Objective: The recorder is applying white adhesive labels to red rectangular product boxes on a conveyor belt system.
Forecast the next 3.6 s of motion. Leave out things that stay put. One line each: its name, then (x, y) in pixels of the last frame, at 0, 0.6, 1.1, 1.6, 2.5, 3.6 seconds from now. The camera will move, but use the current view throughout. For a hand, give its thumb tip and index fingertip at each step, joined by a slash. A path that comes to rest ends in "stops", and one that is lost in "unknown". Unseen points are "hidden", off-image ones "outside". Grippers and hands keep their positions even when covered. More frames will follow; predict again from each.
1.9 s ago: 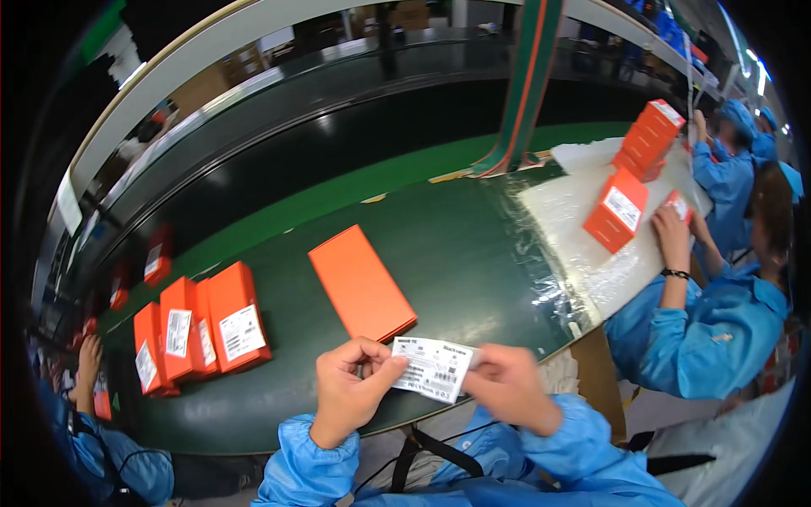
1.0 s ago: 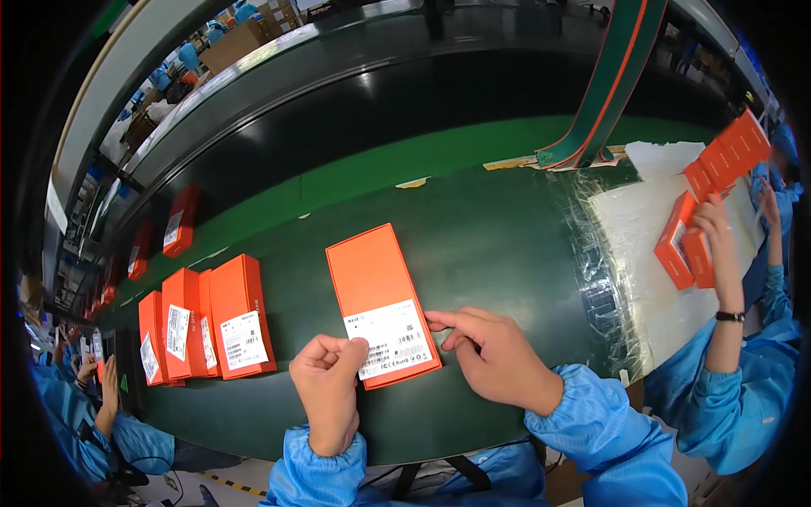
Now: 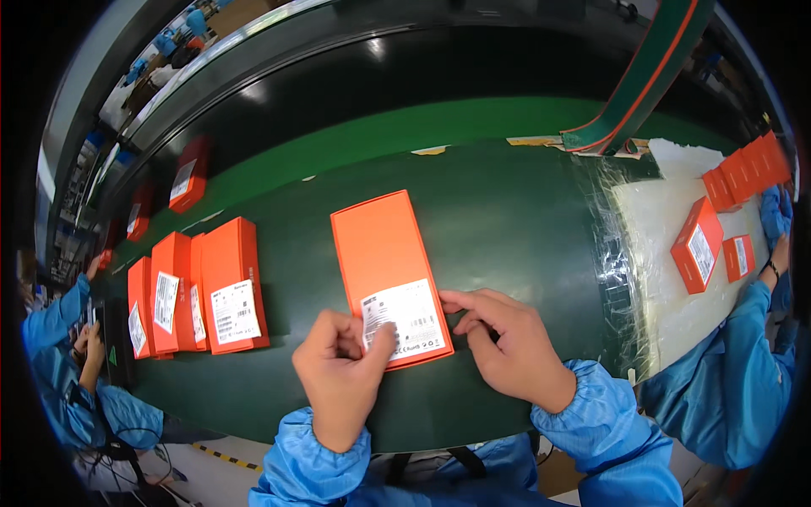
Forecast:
red product box: (390, 279) (424, 281) (700, 247) stops
white barcode label: (403, 319) (442, 315) (610, 291) (704, 269) stops
red product box: (233, 284) (233, 284) (221, 296) (231, 283) (344, 285) (344, 285)
white barcode label: (234, 312) (234, 312) (227, 332) (253, 313) (420, 436) (364, 346)
left hand: (377, 328)/(361, 336) (347, 335)/(338, 319) (294, 353)/(251, 323) (312, 343)/(248, 301) (446, 358)/(460, 332) (212, 280)/(213, 285)
right hand: (473, 329)/(446, 294) (435, 329)/(455, 242) (677, 237)/(711, 220) (282, 302)/(295, 299) (468, 371)/(458, 377) (466, 301)/(472, 304)

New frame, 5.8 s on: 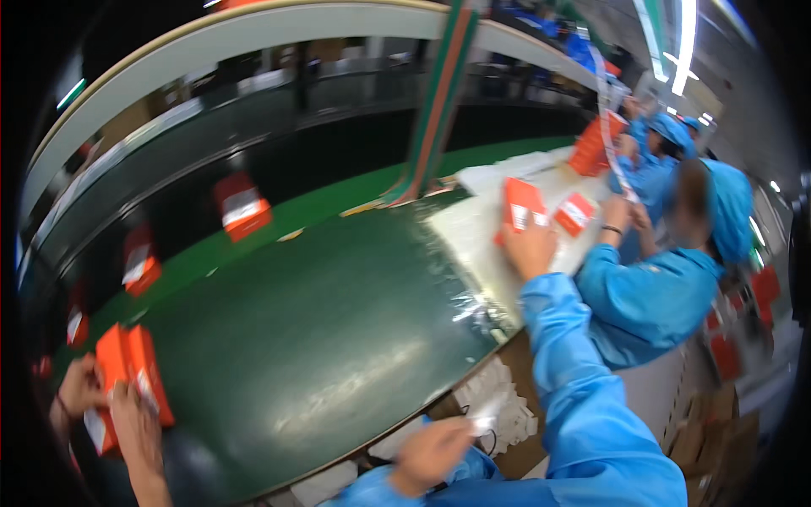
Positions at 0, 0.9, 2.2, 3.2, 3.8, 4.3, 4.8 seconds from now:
red product box: (525, 212) (525, 231) stops
white barcode label: (528, 219) (525, 236) stops
red product box: (241, 207) (265, 290) (298, 328) stops
white barcode label: (241, 207) (271, 300) (303, 390) (315, 353) stops
left hand: (462, 431)/(466, 419) (230, 345)/(214, 330) (332, 357)/(330, 350) (187, 334)/(196, 327) (192, 334)/(202, 327) stops
right hand: (515, 227)/(535, 216) (293, 325)/(290, 279) (325, 376)/(317, 339) (345, 333)/(350, 334) (345, 336)/(351, 336) (347, 335)/(352, 335) (337, 350)/(347, 336)

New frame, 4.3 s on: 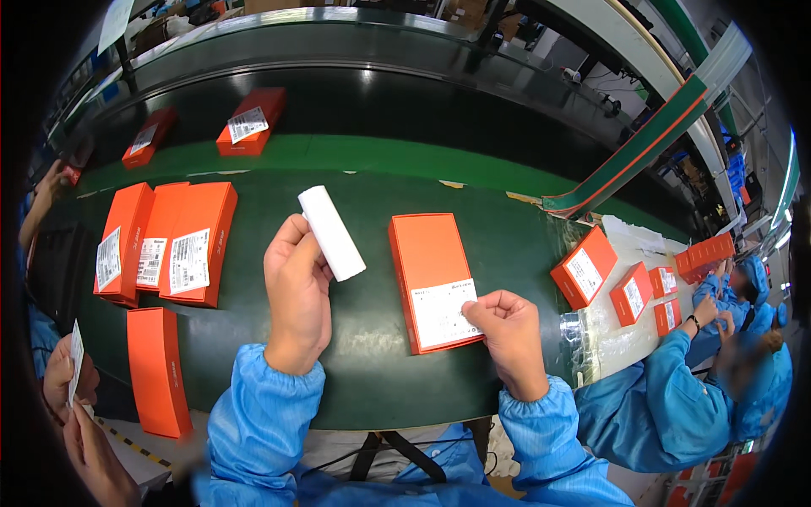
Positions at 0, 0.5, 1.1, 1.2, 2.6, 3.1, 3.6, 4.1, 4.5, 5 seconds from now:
red product box: (436, 281) (436, 281) (560, 263) (583, 260) (605, 260) stops
white barcode label: (446, 313) (441, 314) (571, 297) (586, 291) (610, 275) stops
white label backing paper: (332, 232) (329, 232) (361, 239) (381, 253) hidden hidden hidden hidden hidden hidden
red product box: (251, 122) (251, 122) (251, 122) (251, 122) (427, 235) (442, 266) stops
white barcode label: (247, 124) (247, 124) (247, 124) (247, 124) (447, 261) (530, 285) (451, 328) (502, 280) (467, 297) (463, 296)
white label backing paper: hidden hidden hidden hidden hidden hidden hidden (408, 256) (303, 207) (309, 210)
left hand: (313, 225)/(329, 215) (310, 225)/(327, 216) (348, 234)/(350, 241) (358, 242)/(358, 248) (309, 209)/(303, 203) (403, 236)/(405, 225) (427, 279)/(428, 279) (390, 239)/(385, 242) (302, 209)/(305, 206) (312, 207)/(312, 208)
right hand: (467, 306)/(469, 308) (450, 316)/(464, 307) (516, 306)/(552, 267) (536, 299)/(575, 266) (423, 298)/(435, 250) (481, 271)/(481, 259) (433, 303)/(431, 279) (494, 274)/(501, 272) (474, 282)/(484, 280) (472, 284)/(482, 282)

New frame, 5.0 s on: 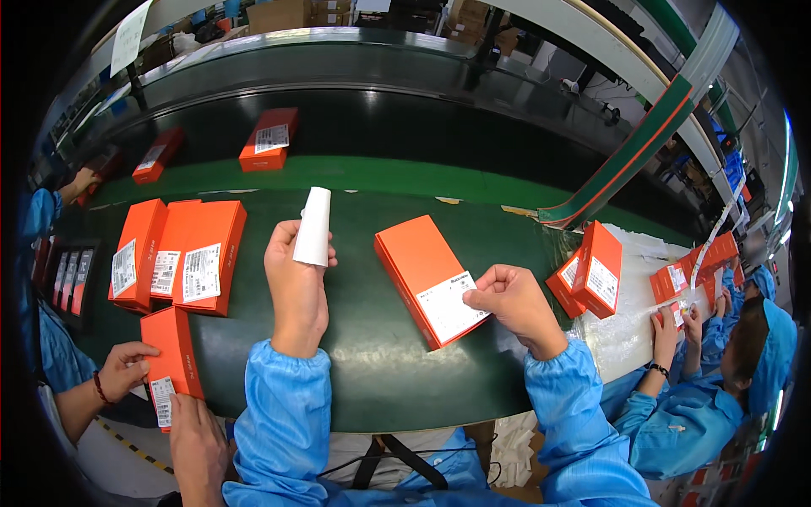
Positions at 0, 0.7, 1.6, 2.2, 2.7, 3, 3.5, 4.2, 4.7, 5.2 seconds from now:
red product box: (430, 280) (479, 266) (610, 257) (610, 257) hidden hidden hidden hidden hidden hidden
white barcode label: (452, 305) (512, 300) (630, 275) hidden hidden hidden hidden hidden hidden hidden
red product box: (269, 139) (269, 139) (269, 139) (378, 199) (427, 284) stops
white barcode label: (271, 138) (271, 138) (271, 138) (395, 205) (490, 315) (488, 346) (479, 340) (462, 327) (452, 309) (450, 308)
left hand: (314, 224)/(314, 225) (314, 228)/(312, 222) (469, 319)/(464, 310) (324, 232)/(324, 226) (457, 313)/(458, 273) (522, 291)/(534, 260) (584, 305)/(594, 289) (437, 305)/(433, 298) (291, 224)/(308, 226) (296, 223)/(314, 226)
right hand: (466, 296)/(476, 294) (471, 321)/(511, 265) (366, 182)/(379, 156) (387, 239)/(399, 201) (466, 320)/(483, 317) (475, 335)/(478, 329) (433, 327)/(430, 304) (470, 316)/(474, 310) (471, 299)/(475, 301) (470, 299)/(474, 301)

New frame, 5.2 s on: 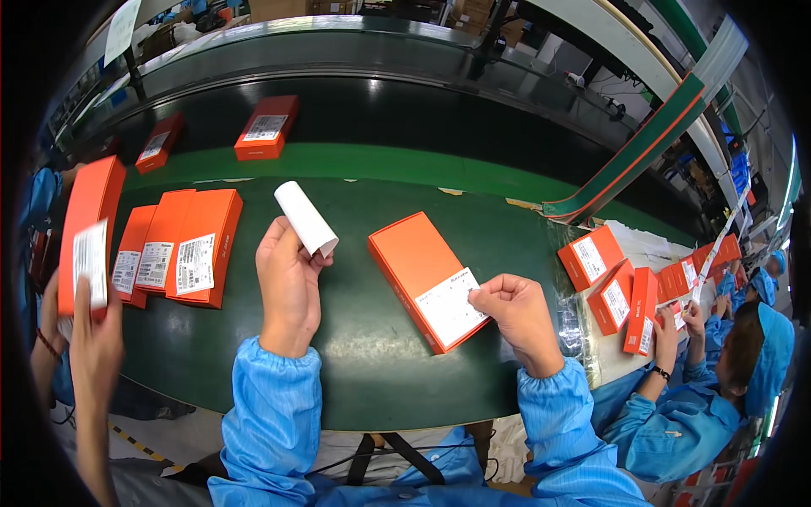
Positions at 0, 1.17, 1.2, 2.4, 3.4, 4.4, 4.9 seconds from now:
red product box: (428, 280) (432, 275) (436, 276) (610, 259) stops
white barcode label: (452, 305) (458, 304) (460, 303) (619, 276) stops
white label backing paper: (307, 219) (324, 219) (328, 219) hidden hidden hidden hidden
red product box: (267, 128) (267, 128) (267, 128) (341, 119) (412, 271) stops
white barcode label: (265, 127) (265, 127) (265, 127) (339, 121) (500, 302) (415, 330) (475, 264)
left hand: (291, 213)/(310, 216) (314, 214)/(325, 214) (316, 216)/(327, 216) (275, 221)/(274, 217) (392, 244)/(393, 238) (425, 294)/(425, 291) (349, 236)/(345, 239)
right hand: (472, 294)/(476, 296) (442, 328)/(484, 264) (436, 331)/(468, 268) (327, 152)/(367, 128) (472, 278)/(473, 246) (416, 307)/(423, 271) (487, 257)/(487, 258)

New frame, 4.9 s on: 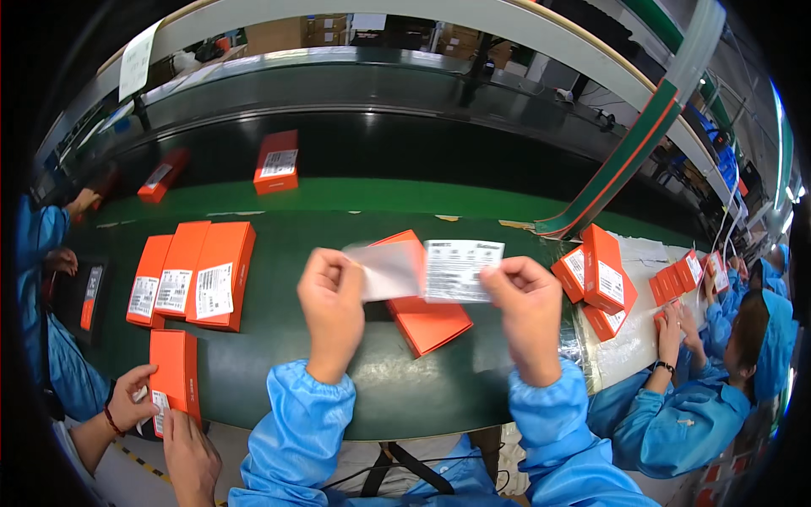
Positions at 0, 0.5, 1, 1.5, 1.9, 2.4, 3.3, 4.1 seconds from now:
red product box: (418, 298) (418, 298) (418, 298) (414, 289) (414, 289) (434, 285) (620, 273) (620, 273)
white barcode label: (461, 271) (435, 314) (436, 311) (434, 311) (435, 313) (448, 308) hidden (624, 289)
white label backing paper: (384, 270) (317, 241) (325, 243) (387, 275) (388, 277) (374, 265) hidden hidden
red product box: (276, 162) (276, 162) (276, 162) (276, 162) (276, 162) (276, 162) (276, 162) (413, 283)
white barcode label: (279, 162) (279, 162) (279, 162) (279, 162) (279, 162) (279, 162) (279, 162) (429, 303)
left hand: (360, 260)/(357, 263) (305, 243)/(312, 242) (315, 244)/(321, 241) (377, 262)/(384, 261) (376, 262)/(385, 262) (355, 257)/(364, 255) (532, 380)/(537, 369) (362, 267)/(361, 258)
right hand: (485, 274)/(486, 275) (455, 303)/(458, 303) (457, 300)/(460, 301) (453, 299)/(459, 299) (450, 307)/(458, 305) (431, 328)/(463, 262) (539, 226)/(549, 204) (425, 333)/(456, 293)

